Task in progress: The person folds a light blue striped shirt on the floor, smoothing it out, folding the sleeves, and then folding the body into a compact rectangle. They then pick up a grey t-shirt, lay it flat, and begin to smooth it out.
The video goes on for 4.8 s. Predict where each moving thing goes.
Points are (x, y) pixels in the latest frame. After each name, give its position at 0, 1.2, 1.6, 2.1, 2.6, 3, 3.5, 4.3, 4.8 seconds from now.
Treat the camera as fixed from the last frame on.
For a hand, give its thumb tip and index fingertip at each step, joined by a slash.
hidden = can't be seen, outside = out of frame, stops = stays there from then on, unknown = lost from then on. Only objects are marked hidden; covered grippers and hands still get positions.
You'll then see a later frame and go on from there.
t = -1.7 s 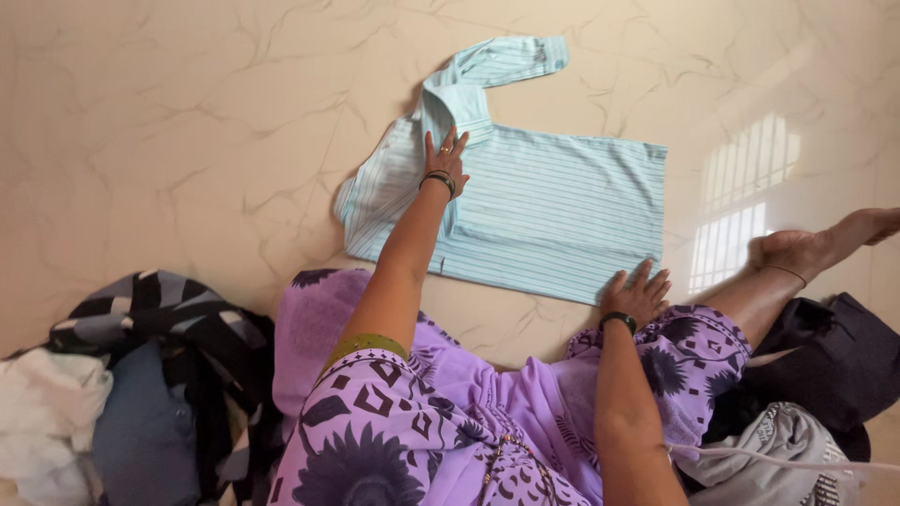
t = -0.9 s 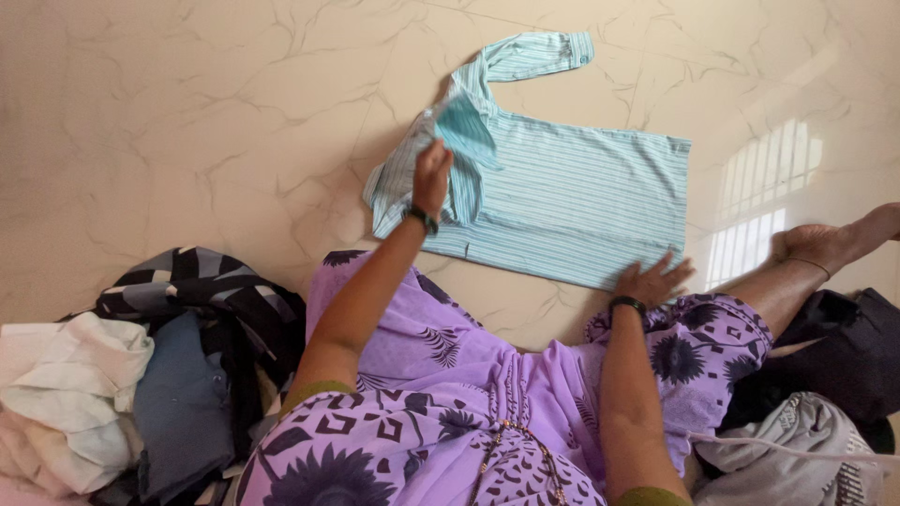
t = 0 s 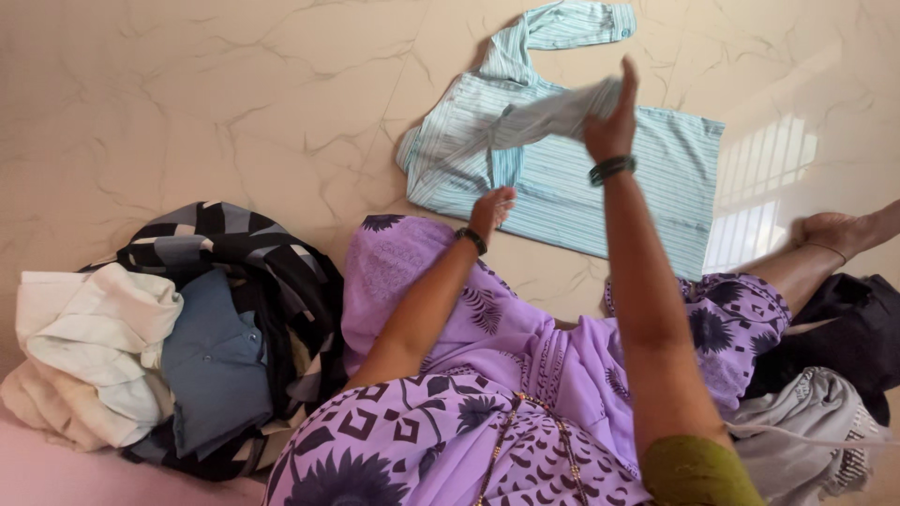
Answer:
left hand: (505, 184)/(516, 186) (445, 179)/(481, 179) (443, 180)/(481, 181) (441, 177)/(463, 186) (455, 190)/(455, 189) (451, 186)/(447, 190) (441, 185)/(450, 184) (423, 187)/(425, 208) (422, 189)/(433, 206)
right hand: (598, 113)/(628, 61) (746, 30)/(744, 33) (799, 126)/(799, 117) (766, 248)/(763, 237) (703, 256)/(723, 238) (697, 261)/(739, 246) (700, 266)/(734, 247) (558, 237)/(565, 210) (631, 235)/(647, 218)

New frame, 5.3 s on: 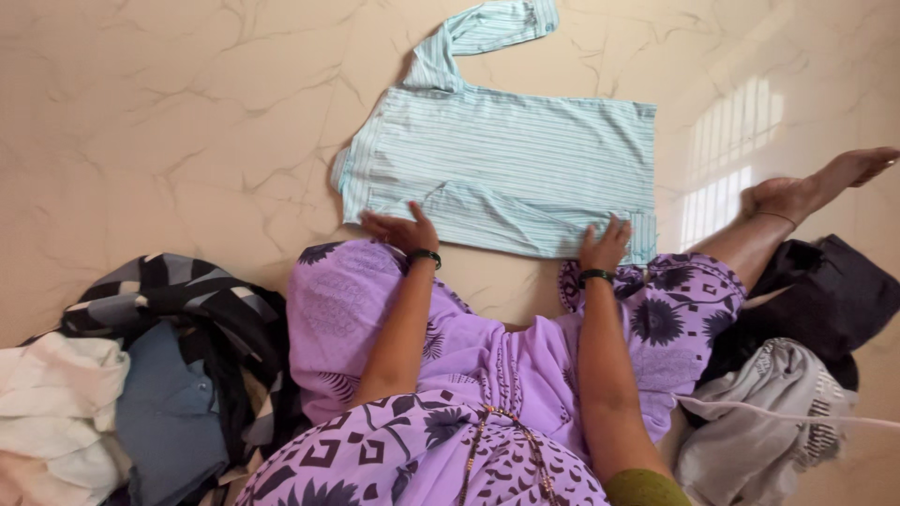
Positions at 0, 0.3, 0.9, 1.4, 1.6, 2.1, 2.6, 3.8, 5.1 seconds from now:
light blue striped shirt: (502, 166) (510, 166) (518, 171) (505, 169) (504, 169) (502, 175) (506, 184) (500, 185) (462, 173)
left hand: (414, 198)/(364, 210) (520, 239)/(511, 206) (513, 234)/(497, 201) (475, 216)/(431, 189) (462, 217)/(419, 192) (459, 229)/(407, 206) (437, 199)/(389, 211) (426, 200)/(390, 190) (367, 49)/(325, 42)
right hand: (590, 221)/(618, 206) (529, 239)/(539, 212) (568, 231)/(587, 208) (587, 226)/(613, 207) (585, 232)/(611, 213) (578, 241)/(621, 221) (593, 246)/(617, 232) (617, 245)/(644, 236) (635, 130)/(640, 99)

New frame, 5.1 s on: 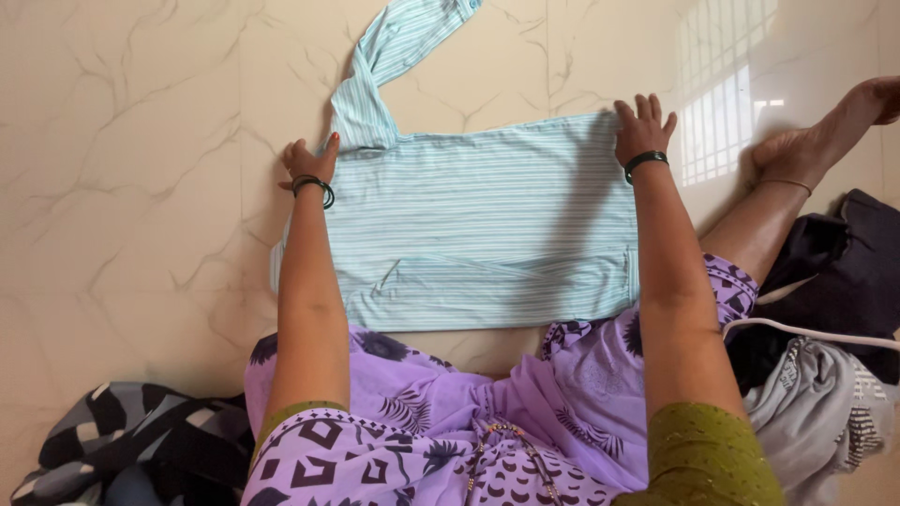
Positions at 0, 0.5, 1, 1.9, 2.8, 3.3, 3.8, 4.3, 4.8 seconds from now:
light blue striped shirt: (464, 222) (475, 228) (470, 242) (477, 237) (479, 246) (478, 244) (467, 236) (459, 236) (460, 234)
left hand: (341, 137)/(300, 140) (336, 149)/(331, 138) (345, 228)/(344, 212) (343, 221)/(334, 220) (345, 228)/(347, 197) (335, 220)/(334, 193) (481, 217)/(481, 192) (496, 233)/(477, 195) (487, 238)/(473, 196)
right hand: (623, 133)/(619, 103) (647, 145)/(645, 145) (634, 205)/(633, 207) (633, 193)/(635, 184) (632, 175)/(639, 167) (640, 167)/(646, 166) (525, 201)/(528, 170) (588, 188)/(612, 160) (472, 231)/(476, 195)

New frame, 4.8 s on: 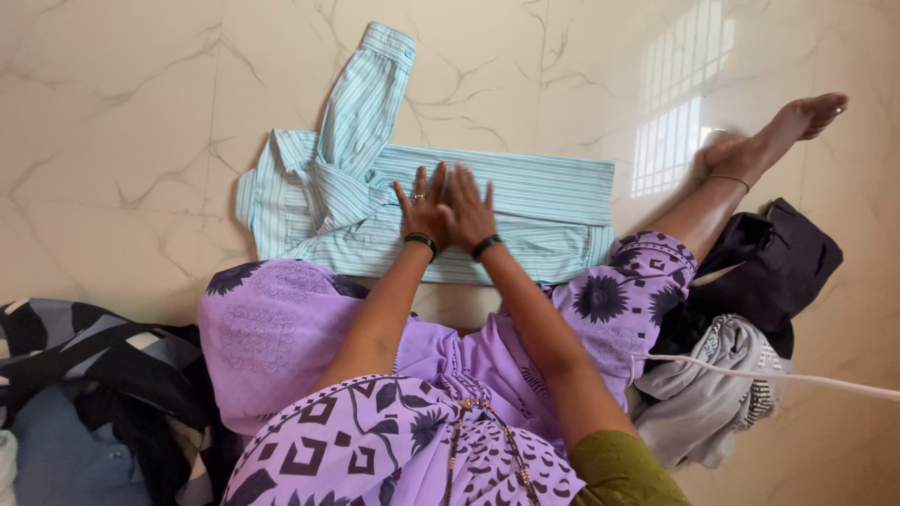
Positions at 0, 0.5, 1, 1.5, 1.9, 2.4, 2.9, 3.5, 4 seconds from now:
light blue striped shirt: (429, 208) (429, 210) (445, 210) (446, 211) (449, 220) (446, 221) (444, 214) (445, 224) (444, 238)
left hand: (457, 217)/(450, 171) (465, 211)/(451, 171) (453, 196)/(438, 168) (363, 146)/(360, 136) (407, 229)/(424, 208) (362, 196)/(357, 186) (363, 189)/(365, 216) (390, 220)/(377, 188) (407, 314)/(398, 303)
right hand: (442, 207)/(452, 170) (567, 184)/(598, 163) (570, 191)/(604, 173) (571, 192)/(604, 172) (569, 192)/(602, 174) (539, 189)/(569, 167) (394, 202)/(395, 176) (418, 212)/(410, 205) (444, 267)/(445, 245)

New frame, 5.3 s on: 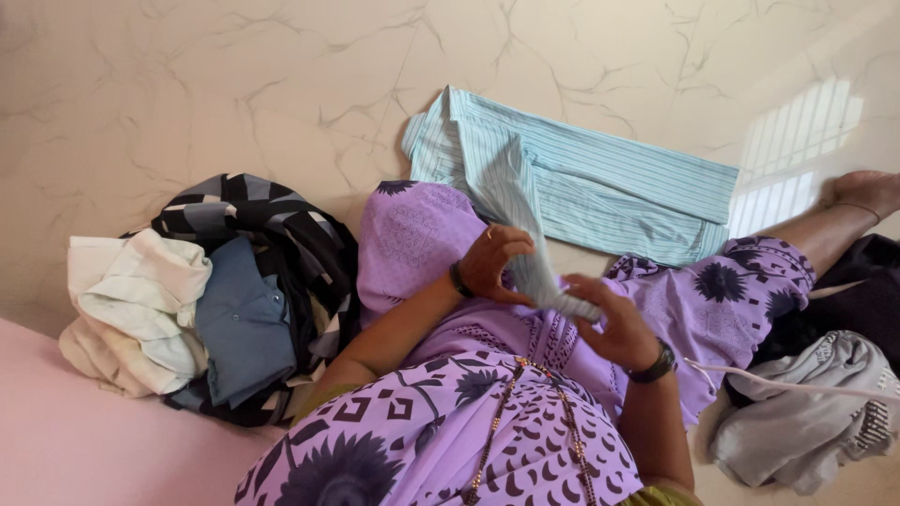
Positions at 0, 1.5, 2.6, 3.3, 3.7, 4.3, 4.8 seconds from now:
light blue striped shirt: (562, 180) (561, 168) (566, 167) (568, 166) (571, 162) (572, 173) (564, 171)
left hand: (532, 306)/(529, 250) (556, 328)/(550, 286) (550, 310)/(546, 290) (556, 321)/(560, 306) (531, 234)/(535, 214) (484, 129)/(475, 132) (487, 99)/(470, 100)
right hand: (577, 320)/(570, 279) (541, 321)/(569, 268) (550, 306)/(565, 264) (569, 329)/(575, 297) (619, 270)/(627, 265) (751, 204)/(759, 209) (739, 178)/(764, 164)

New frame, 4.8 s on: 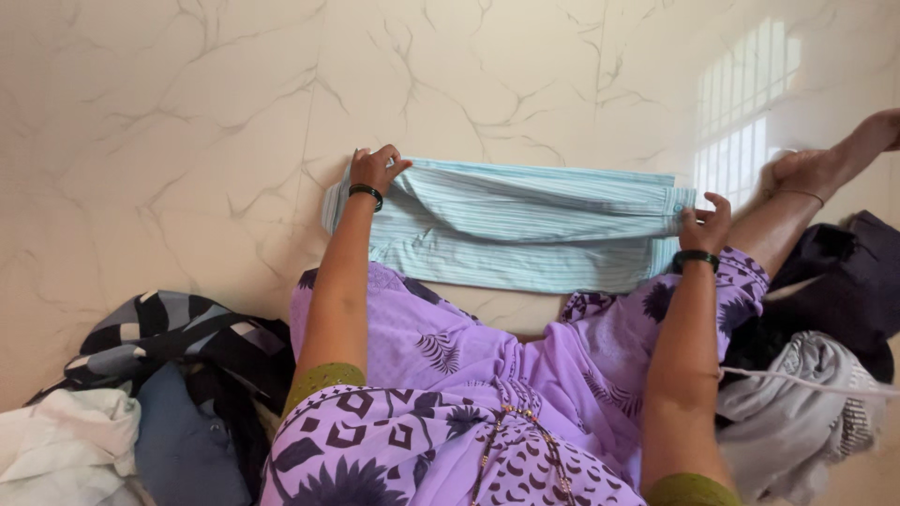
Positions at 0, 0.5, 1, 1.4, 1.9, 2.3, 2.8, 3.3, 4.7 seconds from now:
light blue striped shirt: (506, 225) (500, 223) (496, 226) (502, 229) (509, 225) (505, 218) (498, 175) (503, 175) (481, 128)
left hand: (411, 161)/(394, 165) (386, 142)/(363, 139) (375, 166)/(366, 165) (493, 199)/(500, 185) (490, 215)/(475, 178) (458, 192)/(444, 153) (445, 106)/(422, 65) (495, 163)/(482, 123) (473, 222)/(477, 184)
right hand: (685, 207)/(708, 189) (654, 195)/(682, 180) (605, 210)/(628, 188) (574, 200)/(599, 177) (562, 208)/(578, 177) (616, 196)/(643, 172) (612, 204)/(642, 183) (607, 205)/(635, 186) (545, 230)/(553, 196)

